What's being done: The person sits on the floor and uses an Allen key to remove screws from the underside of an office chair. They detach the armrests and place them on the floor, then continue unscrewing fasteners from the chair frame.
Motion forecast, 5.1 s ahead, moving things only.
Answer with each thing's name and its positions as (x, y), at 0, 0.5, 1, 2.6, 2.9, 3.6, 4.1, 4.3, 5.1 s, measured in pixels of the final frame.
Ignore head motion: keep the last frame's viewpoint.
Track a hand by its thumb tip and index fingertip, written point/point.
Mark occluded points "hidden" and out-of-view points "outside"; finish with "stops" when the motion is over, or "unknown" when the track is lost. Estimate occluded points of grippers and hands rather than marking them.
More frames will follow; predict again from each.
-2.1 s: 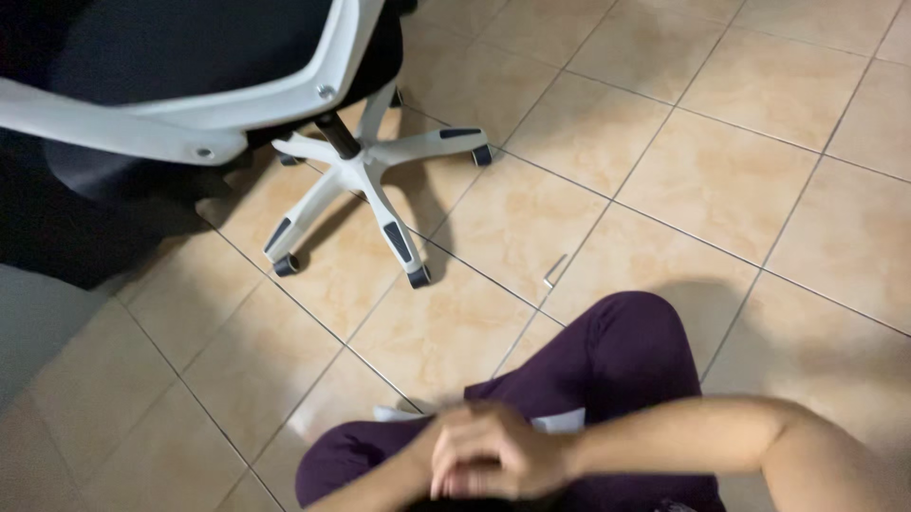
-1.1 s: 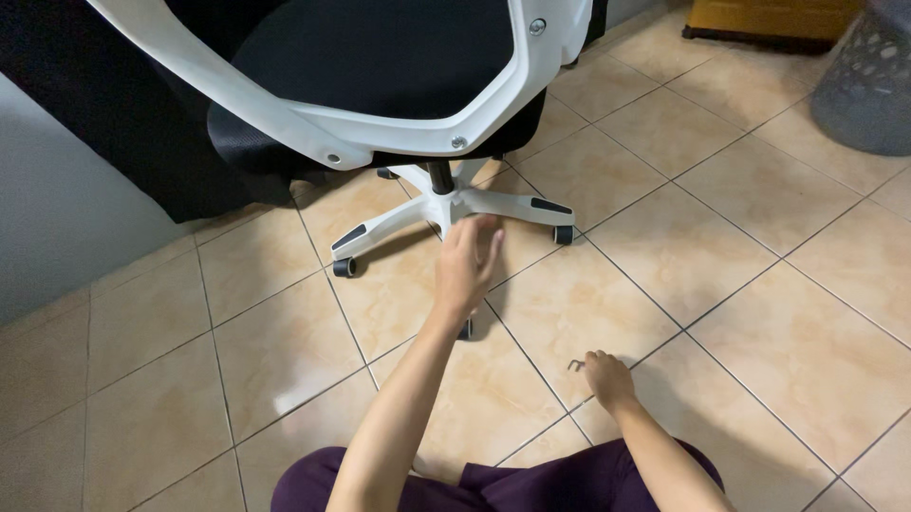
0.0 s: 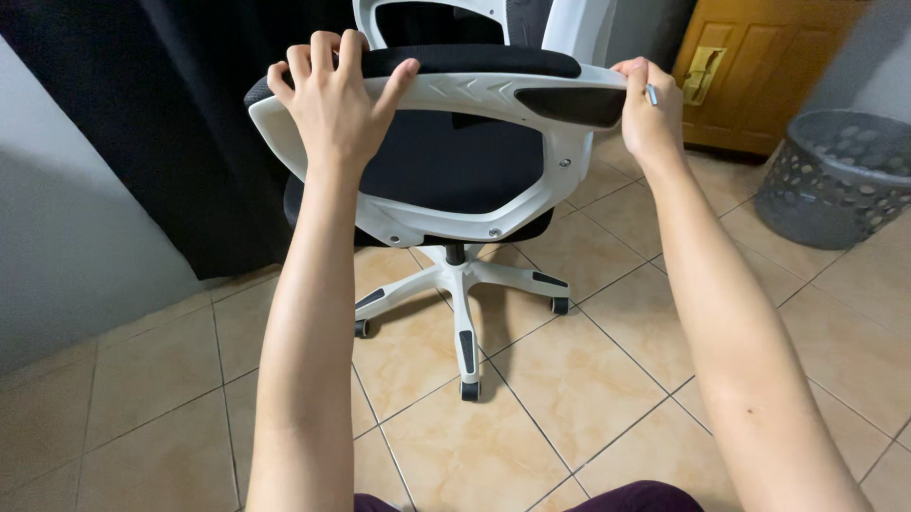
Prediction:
silver Allen key: (652, 95) (698, 91) (469, 90) hidden (783, 94) (566, 240) (758, 174) (712, 198) (588, 281)
black and white office chair: (434, 164) (451, 159) (430, 171) (459, 174) (457, 158) (478, 151) (487, 154) (485, 146) (484, 167)
left hand: (411, 64)/(354, 40) (377, 132)/(303, 80) (432, 188)/(394, 162) (430, 273)/(421, 222) (345, 244)/(334, 203) (430, 196)/(378, 172) (432, 274)/(413, 236) (503, 313)/(495, 267) (468, 200)/(411, 137)
right hand: (641, 55)/(615, 75) (688, 58)/(659, 81) (460, 51)/(448, 50) unknown

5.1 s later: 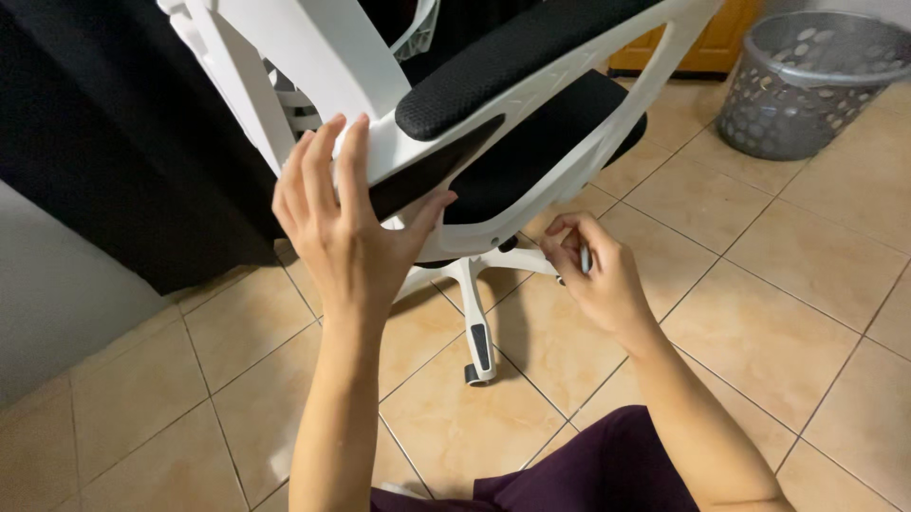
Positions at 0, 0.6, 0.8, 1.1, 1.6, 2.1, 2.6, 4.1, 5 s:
silver Allen key: (585, 259) (560, 301) (567, 271) (572, 231) (565, 220) (558, 222) (552, 220) (522, 232) (517, 231)
black and white office chair: (455, 156) (444, 175) (445, 164) (451, 163) (446, 160) (446, 162) (445, 161) (469, 154) (475, 160)
left hand: (442, 199)/(358, 135) (404, 241)/(340, 220) (509, 258)/(491, 217) (544, 216)/(522, 181) (542, 217)/(513, 189) (547, 224)/(508, 193) (554, 227)/(502, 195) (520, 238)/(477, 187) (520, 238)/(472, 187)
right hand: (550, 245)/(550, 238) (561, 293)/(557, 291) (573, 264)/(571, 256) (577, 230)/(574, 220) (574, 225)/(572, 215) (571, 229)/(566, 218) (568, 226)/(559, 216) (536, 243)/(529, 237) (523, 240)/(518, 234)

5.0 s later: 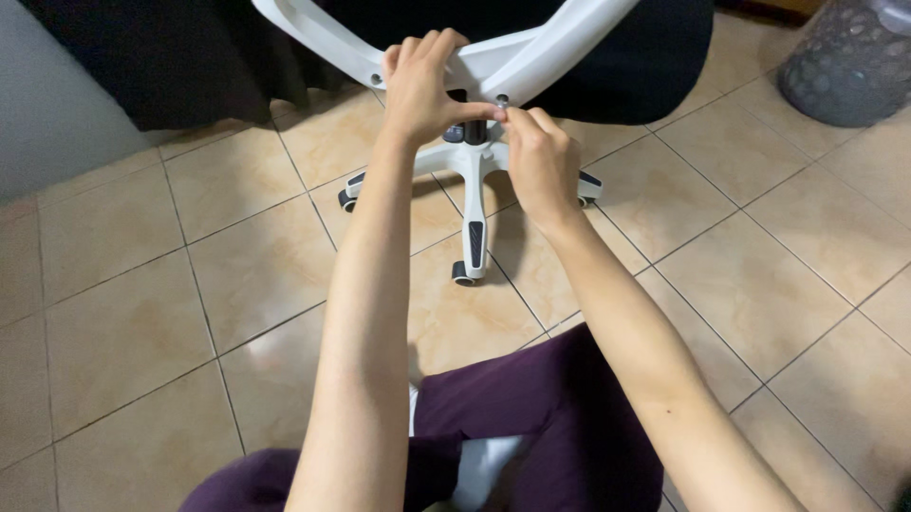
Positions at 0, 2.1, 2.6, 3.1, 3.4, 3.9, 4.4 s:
silver Allen key: (503, 108) hidden hidden (556, 241) (582, 156) (573, 163) (577, 151)
black and white office chair: (477, 36) (543, 203) (600, 101) (571, 75) (537, 54) (523, 44) (519, 29)
blue tweezers: hidden outside (561, 275) (438, 347) stops
right hand: (508, 121)/(503, 112) outside (563, 289)/(558, 278) (545, 229)/(555, 213) (576, 173)/(585, 161) (589, 167)/(578, 176) (592, 151)/(575, 163)

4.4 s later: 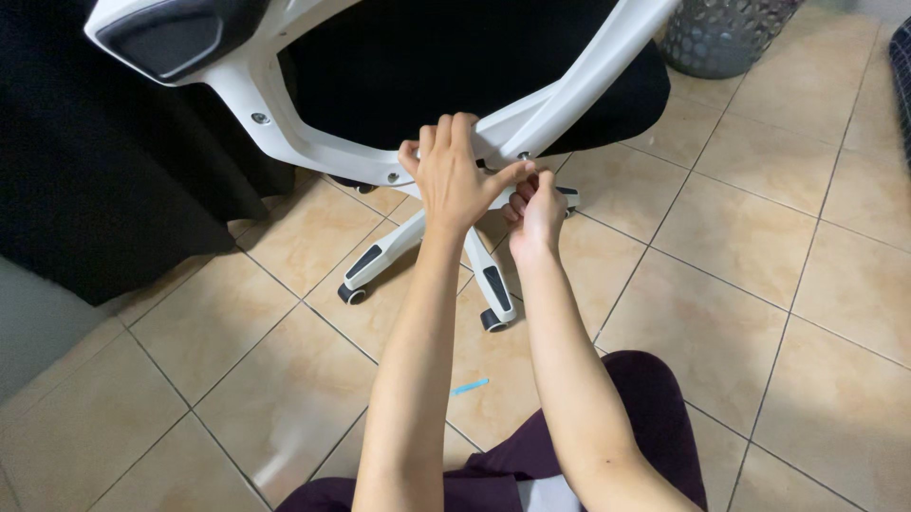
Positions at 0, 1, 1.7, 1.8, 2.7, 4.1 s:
silver Allen key: (530, 171) (497, 129) (524, 171) (529, 163) (466, 167) (451, 181)
black and white office chair: (448, 78) (445, 70) (434, 72) (434, 74) (476, 68) (465, 75)
left hand: (535, 165)/(473, 122) (487, 176)/(474, 119) (463, 159)/(454, 120) (462, 159)/(452, 119) (399, 178)/(362, 165) (451, 175)/(383, 152)
right hand: (543, 167)/(531, 181) (504, 142)/(506, 127) (533, 184)/(533, 183) (548, 171)/(550, 166) (478, 183)/(477, 170) (456, 196)/(454, 184)

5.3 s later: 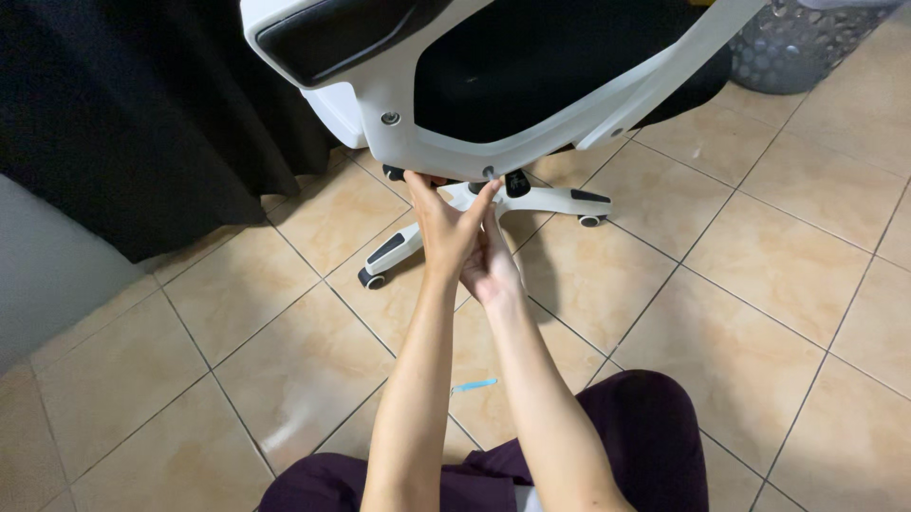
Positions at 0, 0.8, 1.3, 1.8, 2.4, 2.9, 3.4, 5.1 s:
silver Allen key: (492, 179) (493, 187) (496, 184) (497, 188) (497, 193) (527, 179) hidden hidden
black and white office chair: (520, 82) (516, 94) (523, 89) (524, 87) (539, 84) (530, 92) (530, 91) (438, 250)
blue tweezers: (475, 384) (475, 384) (475, 384) (475, 384) (475, 384) (475, 384) (475, 384) (466, 422)
left hand: (498, 182)/(433, 158) (497, 188)/(440, 159) (479, 183)/(440, 153) (462, 177)/(444, 153) (468, 203)/(439, 151) (454, 168)/(448, 161) (415, 164)/(457, 170) (454, 431)/(452, 418)
right hand: (495, 206)/(481, 204) (513, 181)/(501, 196) (506, 163)/(512, 164) (471, 191)/(464, 172) (478, 202)/(486, 188) (546, 174)/(552, 158) (466, 192)/(466, 182) (536, 283)/(537, 278)

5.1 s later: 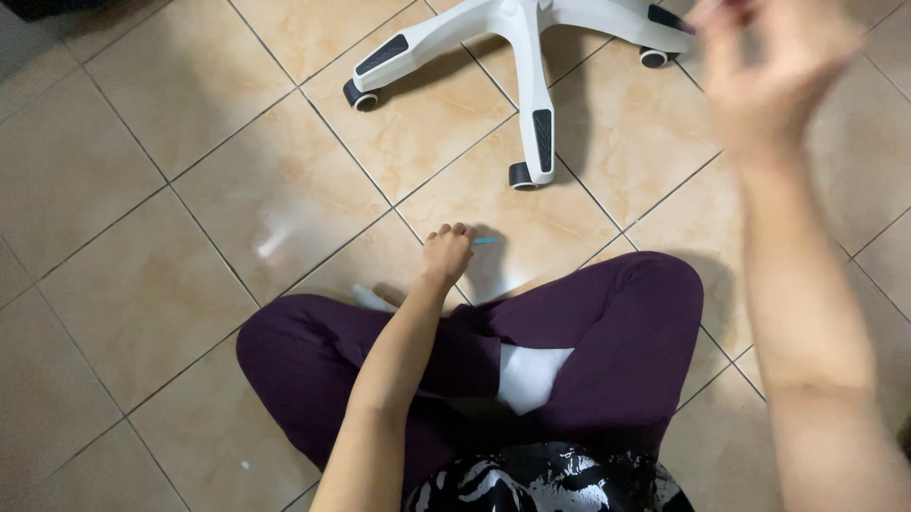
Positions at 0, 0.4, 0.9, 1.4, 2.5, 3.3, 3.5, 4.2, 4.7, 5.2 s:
silver Allen key: hidden (509, 209) (552, 223) stops
blue tweezers: (481, 242) (478, 200) (524, 161) hidden hidden hidden hidden hidden hidden hidden
left hand: (468, 250)/(467, 236) (473, 209)/(472, 202) (531, 57)/outside unknown
right hand: (634, 89)/(638, 81) (509, 217)/(515, 189) (601, 44)/outside unknown

